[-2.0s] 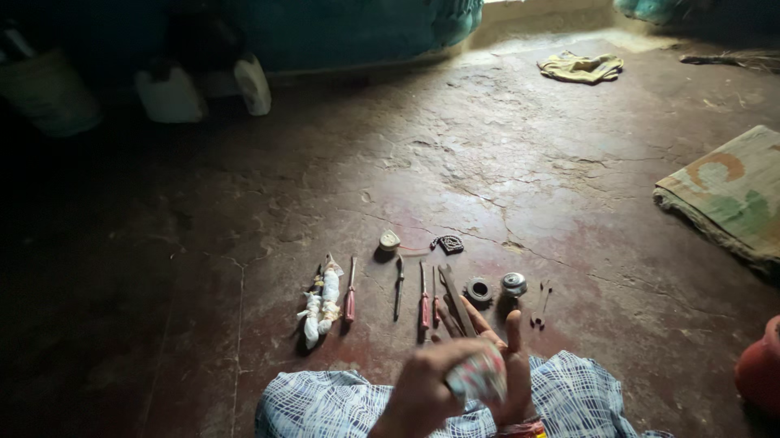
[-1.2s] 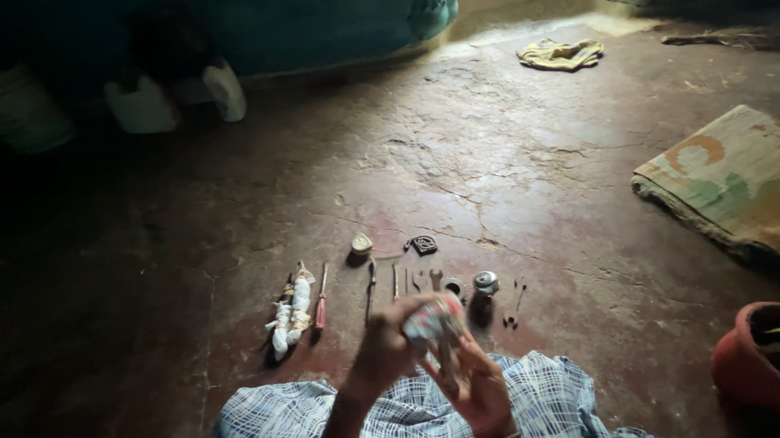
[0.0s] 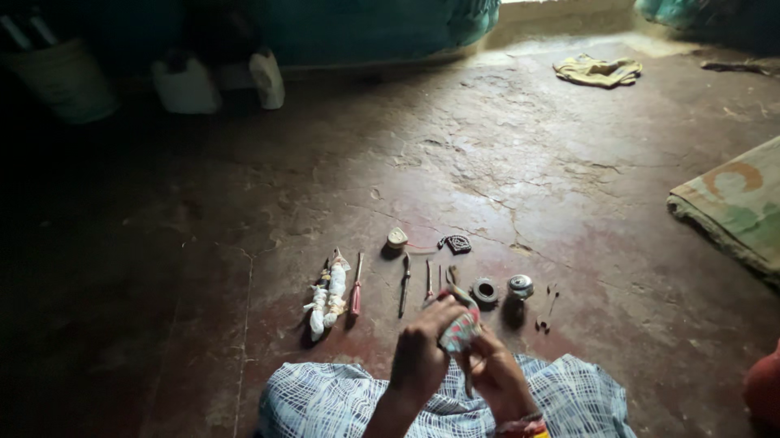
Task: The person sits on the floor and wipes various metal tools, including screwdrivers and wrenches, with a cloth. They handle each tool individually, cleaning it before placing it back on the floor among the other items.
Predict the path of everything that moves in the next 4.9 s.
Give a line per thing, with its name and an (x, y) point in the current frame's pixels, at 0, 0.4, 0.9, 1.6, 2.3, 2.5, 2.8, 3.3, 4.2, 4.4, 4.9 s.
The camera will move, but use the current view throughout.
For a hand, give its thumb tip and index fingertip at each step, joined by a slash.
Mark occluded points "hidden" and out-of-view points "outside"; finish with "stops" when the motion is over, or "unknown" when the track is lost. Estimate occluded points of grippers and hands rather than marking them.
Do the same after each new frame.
multicolored patterned rag: (459, 325) (471, 379) (496, 300) (508, 305) (447, 316) (457, 333) (469, 329) (468, 343) (438, 292) (442, 277) (447, 284)
long open-ended metal wrench: (462, 338) (479, 324) (485, 347) (482, 346) (459, 358) (458, 335) (467, 328) (491, 327) (481, 324) (453, 342) (489, 311)
left hand: (462, 327)/(463, 306) (477, 376)/(483, 355) (502, 306)/(504, 287) (504, 313)/(512, 283) (448, 324)/(444, 291) (464, 343)/(454, 307) (490, 352)/(470, 312) (457, 366)/(471, 309) (441, 308)/(440, 274) (435, 294)/(442, 259) (440, 301)/(450, 263)
right hand: (474, 326)/(461, 313) (489, 313)/(475, 302) (499, 329)/(487, 322) (502, 329)/(489, 318) (476, 328)/(457, 325) (478, 327)/(459, 321) (480, 335)/(468, 311) (504, 323)/(490, 306) (491, 318)/(479, 299) (462, 326)/(447, 306) (512, 298)/(481, 291)

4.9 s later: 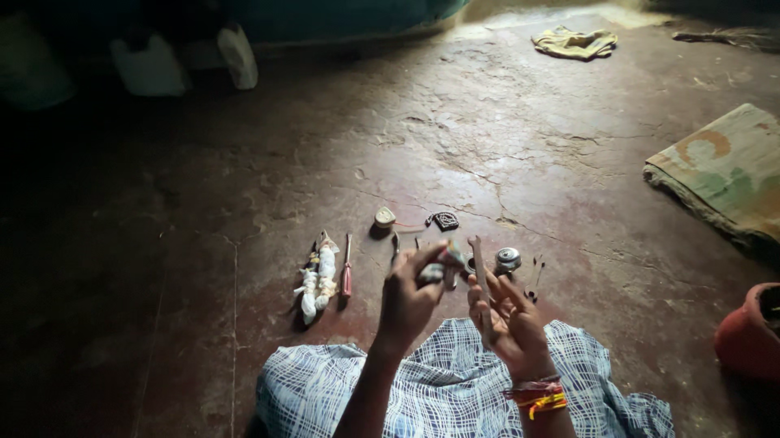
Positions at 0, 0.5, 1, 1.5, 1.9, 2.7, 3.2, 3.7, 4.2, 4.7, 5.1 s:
multicolored patterned rag: (444, 264) (506, 306) (510, 304) (524, 315) (488, 274) (389, 284) (427, 297) (448, 268) (482, 303) (488, 358) (366, 268)
long open-ended metal wrench: (483, 290) (511, 261) (521, 263) (518, 274) (489, 280) (419, 314) (439, 324) (467, 316) (484, 318) (472, 315) (432, 328)
left hand: (436, 281)/(445, 244) (510, 315)/(526, 297) (503, 311)/(529, 294) (517, 323)/(543, 303) (488, 295)/(496, 259) (393, 296)/(401, 268) (431, 323)/(443, 287) (446, 290)/(458, 260) (482, 332)/(501, 301) (463, 381)/(495, 348) (371, 292)/(376, 255)
right hand: (505, 276)/(475, 270) (576, 253)/(504, 241) (581, 252)/(516, 240) (572, 266)/(510, 255) (502, 285)/(486, 268) (438, 329)/(423, 304) (446, 328)/(430, 311) (482, 319)/(462, 303) (495, 318)/(478, 310) (480, 322)/(464, 301) (446, 328)/(425, 316)

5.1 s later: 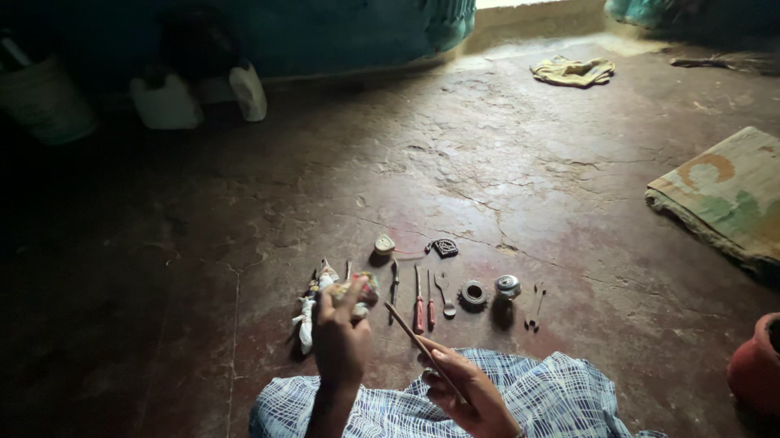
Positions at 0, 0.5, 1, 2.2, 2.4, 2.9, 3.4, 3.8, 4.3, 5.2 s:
multicolored patterned rag: (357, 293) (493, 374) (418, 284) (374, 312) (452, 354) (442, 269) (504, 296) (446, 270) (459, 304) (386, 261)
long open-ended metal wrench: (425, 353) (477, 333) (468, 333) (419, 342) (432, 322) (468, 315) (486, 281) (464, 294) (443, 278) (447, 306)
left hand: (363, 317)/(367, 280) (477, 397)/(507, 368) (423, 301)/(429, 268) (378, 325)/(384, 299) (443, 374)/(466, 353) (447, 294)/(460, 257) (510, 314)/(515, 284) (464, 294)/(470, 267) (452, 324)/(461, 290) (391, 279)/(400, 245)
right hand: (439, 353)/(419, 340) (487, 335)/(466, 317) (486, 345)/(463, 323) (469, 321)/(412, 329) (487, 309)/(430, 311) (513, 287)/(454, 288) (545, 277)/(488, 281) (508, 274)/(459, 280) (489, 267)/(442, 274) (471, 311)/(443, 302)

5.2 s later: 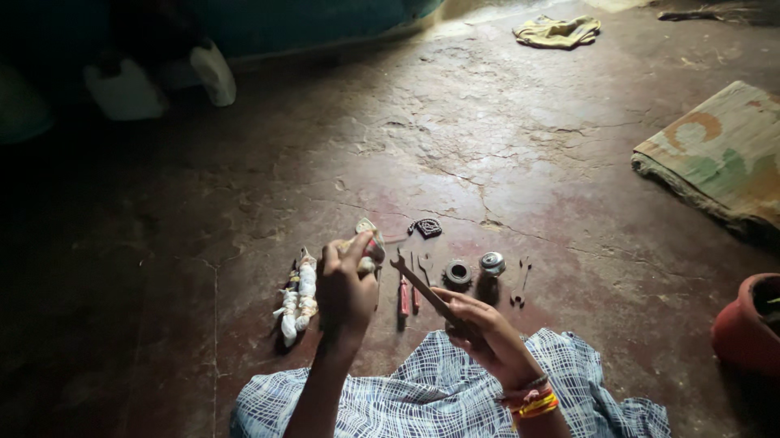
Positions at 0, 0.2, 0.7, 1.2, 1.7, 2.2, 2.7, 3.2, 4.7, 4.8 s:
multicolored patterned rag: (367, 253) (448, 290) (354, 256) (444, 336) (449, 325) (434, 278) (395, 288) (310, 302) (310, 305) (310, 311)
long open-ended metal wrench: (431, 296) (426, 291) (414, 300) (418, 297) (423, 297) (444, 294) (441, 297) (384, 286) (362, 277) (362, 277)
large red-handled flathead screwdriver: (332, 277) (332, 277) (332, 277) (332, 277) (332, 277) (332, 277) (332, 277) (332, 277) (339, 263) (340, 262)
left hand: (373, 271)/(379, 236) (437, 308)/(453, 278) (355, 280)/(359, 237) (429, 356)/(453, 326) (444, 357)/(466, 326) (427, 308)/(446, 273) (392, 306)/(398, 272) (311, 305)/(306, 282) (307, 301)/(300, 286) (305, 305)/(300, 292)
right hand: (455, 299)/(428, 291) (453, 313)/(440, 292) (439, 325)/(422, 298) (449, 301)/(422, 291) (452, 301)/(427, 295) (465, 297)/(445, 283) (450, 304)/(438, 305) (385, 298)/(380, 282) (336, 276)/(345, 274) (345, 270)/(341, 275)

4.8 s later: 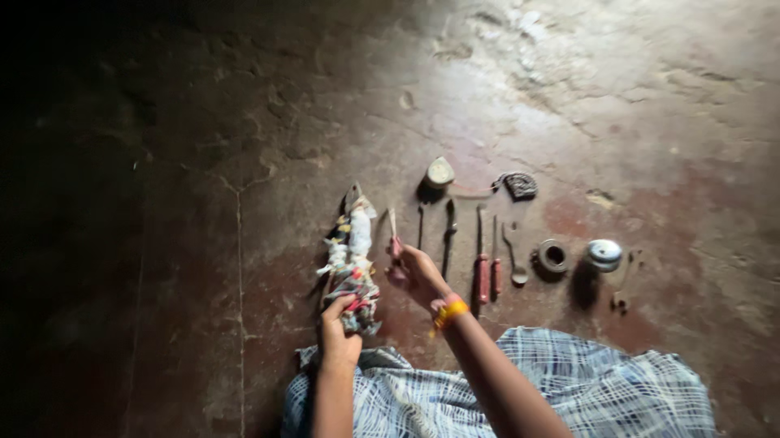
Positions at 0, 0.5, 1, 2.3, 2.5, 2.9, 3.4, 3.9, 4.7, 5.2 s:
multicolored patterned rag: (357, 304) (420, 326) (597, 403) (646, 426) (640, 421) outside outside (658, 436) outside outside
large red-handled flathead screwdriver: (395, 243) (485, 297) (546, 329) (600, 357) (591, 337) (609, 350) (616, 354) (594, 349) (618, 364) (612, 352)
left hand: (352, 297)/(344, 277) (418, 337)/(417, 295) (594, 434)/(614, 402) outside/(667, 415) outside/(653, 407) outside outside outside/(668, 410) outside outside/(703, 422)
right hand: (397, 251)/(391, 256) (507, 318)/(483, 305) (567, 358)/(543, 336) (619, 369)/(601, 369) (611, 368)/(595, 353) (625, 366)/(603, 343) (635, 370)/(609, 344) (619, 376)/(599, 359) (642, 390)/(611, 358) (633, 381)/(618, 355)

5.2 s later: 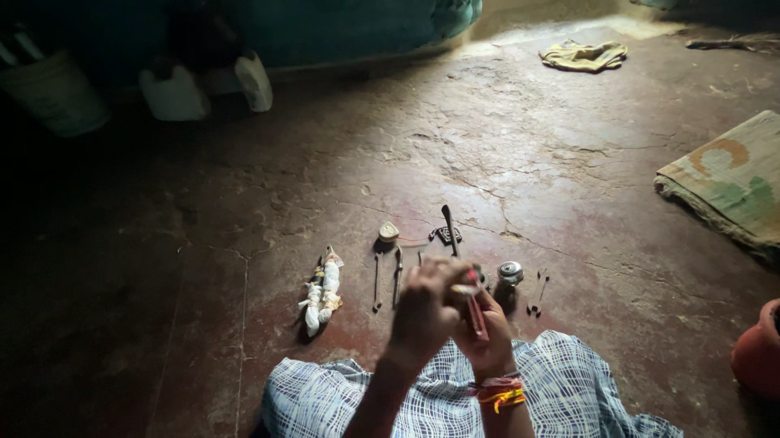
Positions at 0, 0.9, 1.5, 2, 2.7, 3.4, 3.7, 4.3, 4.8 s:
multicolored patterned rag: (464, 285) (478, 331) (471, 310) (460, 305) (461, 316) (473, 321) (454, 285) (496, 358) (484, 319)
large red-handled flathead screwdriver: (463, 275) (470, 280) (458, 285) (467, 297) (462, 294) (470, 298) (464, 304) (483, 304) (470, 299)
left hand: (449, 302)/(466, 268) (460, 344)/(483, 315) (457, 324)/(474, 292) (454, 329)/(464, 292) (458, 337)/(470, 309) (469, 342)/(482, 309) (455, 308)/(456, 270) (487, 370)/(501, 338) (476, 334)/(487, 295)
right hand: (474, 289)/(460, 271) (480, 293)/(463, 271) (469, 301)/(453, 281) (479, 294)/(454, 280) (470, 287)/(448, 272) (474, 298)/(456, 279) (474, 303)/(458, 280) (488, 290)/(461, 280) (484, 297)/(463, 287)

